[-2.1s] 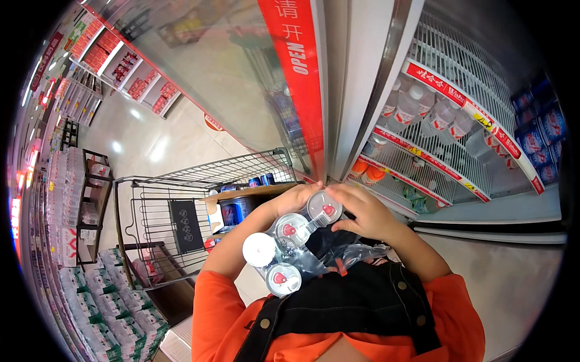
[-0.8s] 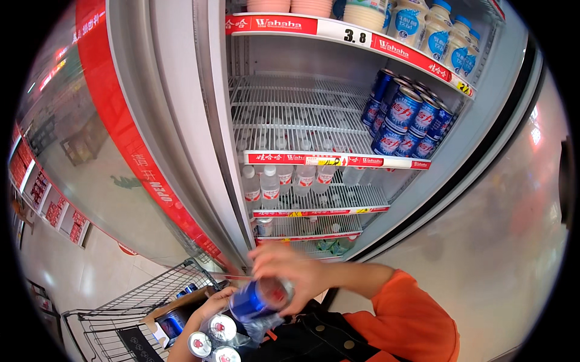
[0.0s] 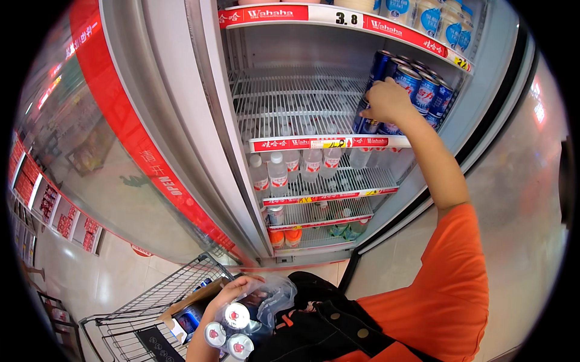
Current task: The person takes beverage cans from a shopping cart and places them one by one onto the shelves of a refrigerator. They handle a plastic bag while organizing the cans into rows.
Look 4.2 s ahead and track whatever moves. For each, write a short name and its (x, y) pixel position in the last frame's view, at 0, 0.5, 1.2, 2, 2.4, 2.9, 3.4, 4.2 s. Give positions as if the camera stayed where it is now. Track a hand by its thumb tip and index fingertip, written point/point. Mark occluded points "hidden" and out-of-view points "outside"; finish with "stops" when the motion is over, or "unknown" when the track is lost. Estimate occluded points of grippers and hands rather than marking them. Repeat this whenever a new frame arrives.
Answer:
blue beverage can: (367, 118) (366, 116) (363, 123) (363, 123) (363, 123) (363, 123) (363, 123) (351, 99)
blue beverage can: (237, 316) (236, 319) (253, 313) (316, 195) (377, 87) (378, 85) (377, 80) (363, 62)
blue beverage can: (239, 346) (241, 350) (260, 344) (259, 350) stops
blue beverage can: (216, 334) (215, 339) (228, 332) stops
right hand: (366, 111)/(375, 103) (365, 114)/(371, 101) (271, 309)/(260, 300) (335, 202)/(334, 156) (382, 83)/(385, 63) (391, 82)/(387, 64) (391, 91)/(381, 62) (350, 90)/(351, 89)

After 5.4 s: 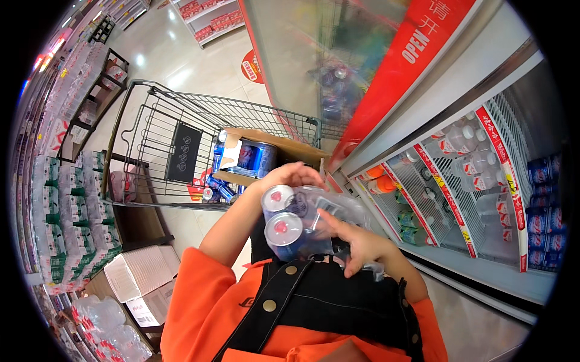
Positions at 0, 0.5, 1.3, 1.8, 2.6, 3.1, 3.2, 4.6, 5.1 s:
blue beverage can: (285, 233) (308, 237) hidden hidden (350, 226) (354, 221) (354, 221) (543, 177) (530, 180)
blue beverage can: (278, 201) (280, 205) hidden hidden (312, 219) (318, 208) (319, 207) (329, 207) (333, 205)
clear plastic wrap: (326, 222) (324, 205) (344, 200) (350, 210) (336, 194) (350, 194) (350, 193) (368, 219) (369, 216)
left hand: (303, 166)/(324, 182) (298, 164)/(316, 162) (330, 253)/(314, 231) (319, 240)/(291, 235) (304, 194)/(299, 195) (316, 232)/(330, 190) (317, 230)/(330, 188) (323, 227)/(341, 191) (326, 225)/(346, 191)
right hand: (338, 275)/(316, 213) (314, 202)/(316, 217) (327, 234)/(333, 238) (340, 250)/(341, 251) (382, 195)/(376, 214) (348, 247)/(370, 242) (348, 245)/(370, 243) (533, 173)/(556, 171) (530, 183)/(538, 182)

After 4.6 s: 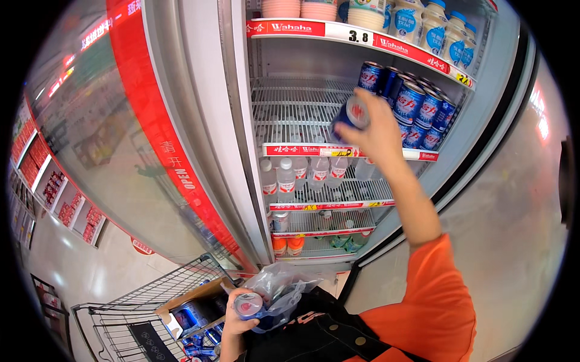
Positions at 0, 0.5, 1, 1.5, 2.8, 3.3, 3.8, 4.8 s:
blue beverage can: (351, 119) (363, 120) (371, 119) (373, 115) (373, 115) (373, 115) hidden hidden
blue beverage can: (250, 308) (251, 304) (251, 304) (262, 303) (376, 89) (379, 89) hidden hidden
clear plastic wrap: (281, 290) (281, 288) (282, 290) (296, 307) (250, 299) (221, 312) outside (201, 347)
left hand: (259, 321)/(248, 291) (260, 319)/(250, 289) (259, 318)/(250, 289) (249, 306)/(255, 280) (196, 309)/(204, 296) (173, 328)/(178, 313) outside (184, 319)/(168, 315)
right hand: (340, 131)/(356, 97) (365, 122)/(371, 110) (365, 110)/(375, 104) (277, 293)/(262, 287) (364, 84)/(366, 64) (377, 76)/(381, 71) (322, 164)/(316, 151) (207, 325)/(207, 322)

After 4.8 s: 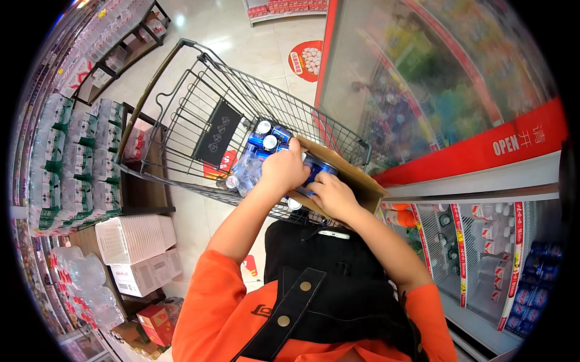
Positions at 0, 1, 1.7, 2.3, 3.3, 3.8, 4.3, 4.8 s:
shrink-wrapped pack of blue cans: (317, 172) (334, 191) (341, 180) (415, 214) (408, 244) (397, 243) (389, 240) (386, 234)
left hand: (302, 166)/(291, 144) (295, 165)/(290, 149) (305, 160)/(293, 147) (356, 158)/(401, 160) (412, 188)/(429, 194) (400, 188)/(424, 194) (391, 188)/(414, 191) (382, 182)/(407, 184)
right hand: (312, 195)/(315, 192) (340, 214)/(351, 215) (347, 202)/(351, 201) (409, 287)/(411, 283) (428, 228)/(458, 196) (413, 230)/(445, 192) (395, 249)/(433, 215) (388, 274)/(416, 236)

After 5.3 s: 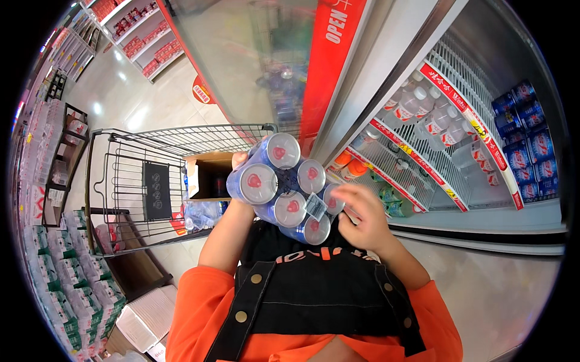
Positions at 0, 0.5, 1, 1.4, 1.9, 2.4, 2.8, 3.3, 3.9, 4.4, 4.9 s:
shrink-wrapped pack of blue cans: (285, 188) (270, 193) (268, 203) (274, 230) (274, 228) (279, 227) (276, 225) (268, 225) (270, 219) (274, 218) (279, 222)
blue beverage can: (314, 230) hidden hidden hidden (329, 220) (323, 216) (326, 214) (349, 197) (397, 157) (506, 134) (507, 136)
blue beverage can: (289, 210) (291, 215) (293, 222) (304, 253) (294, 246) (291, 240) (291, 235) (276, 236) (303, 212) (311, 213) (323, 214)
blue beverage can: hidden hidden (318, 180) (323, 185) (308, 191) (298, 189) (301, 187) (297, 182) (289, 184) (295, 185) (302, 185)
left hand: (241, 158)/(267, 140) (223, 179)/(242, 157) (215, 201)/(226, 174) (234, 157)/(275, 171) (295, 193)/(320, 187) (287, 190)/(314, 187) (293, 188)/(320, 191) (301, 187)/(315, 197) (295, 181)/(307, 194) (310, 179)/(321, 197) (306, 177)/(320, 201)
right hand: (339, 219)/(333, 193) (288, 238)/(314, 206) (284, 250)/(312, 216) (309, 278)/(330, 246) (304, 271)/(327, 259) (320, 282)/(341, 275) (328, 272)/(329, 266) (309, 252)/(271, 222) (409, 199)/(433, 139) (509, 136)/(521, 134) (444, 153)/(449, 141)

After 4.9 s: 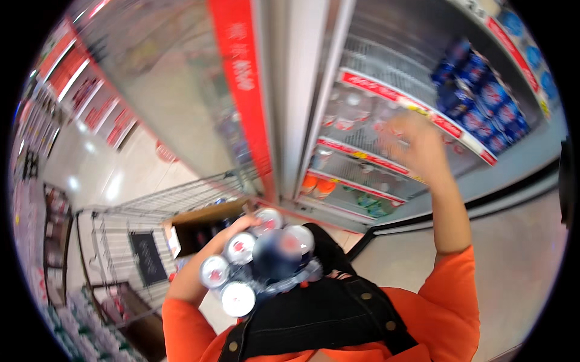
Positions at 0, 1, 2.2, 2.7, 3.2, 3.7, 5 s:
shrink-wrapped pack of blue cans: (256, 261) (255, 254) (261, 258) (264, 260) (261, 267) (265, 271) (254, 263)
blue beverage can: (295, 243) (289, 246) (487, 81) (483, 80) hidden hidden (495, 75)
blue beverage can: (267, 223) hidden (290, 232) (289, 233) (285, 228) (301, 246) (392, 116)
left hand: (268, 215)/(291, 231) (271, 207)/(286, 220) (288, 220)/(303, 234) (289, 218)/(309, 232) (283, 206)/(298, 220) (298, 217)/(294, 229) (293, 237)/(290, 239)
right hand: (389, 152)/(391, 139) (300, 264)/(280, 230) (477, 77)/(491, 68) (468, 68)/(487, 62) (294, 252)/(283, 230) (312, 226)/(303, 219) (384, 143)/(404, 87)

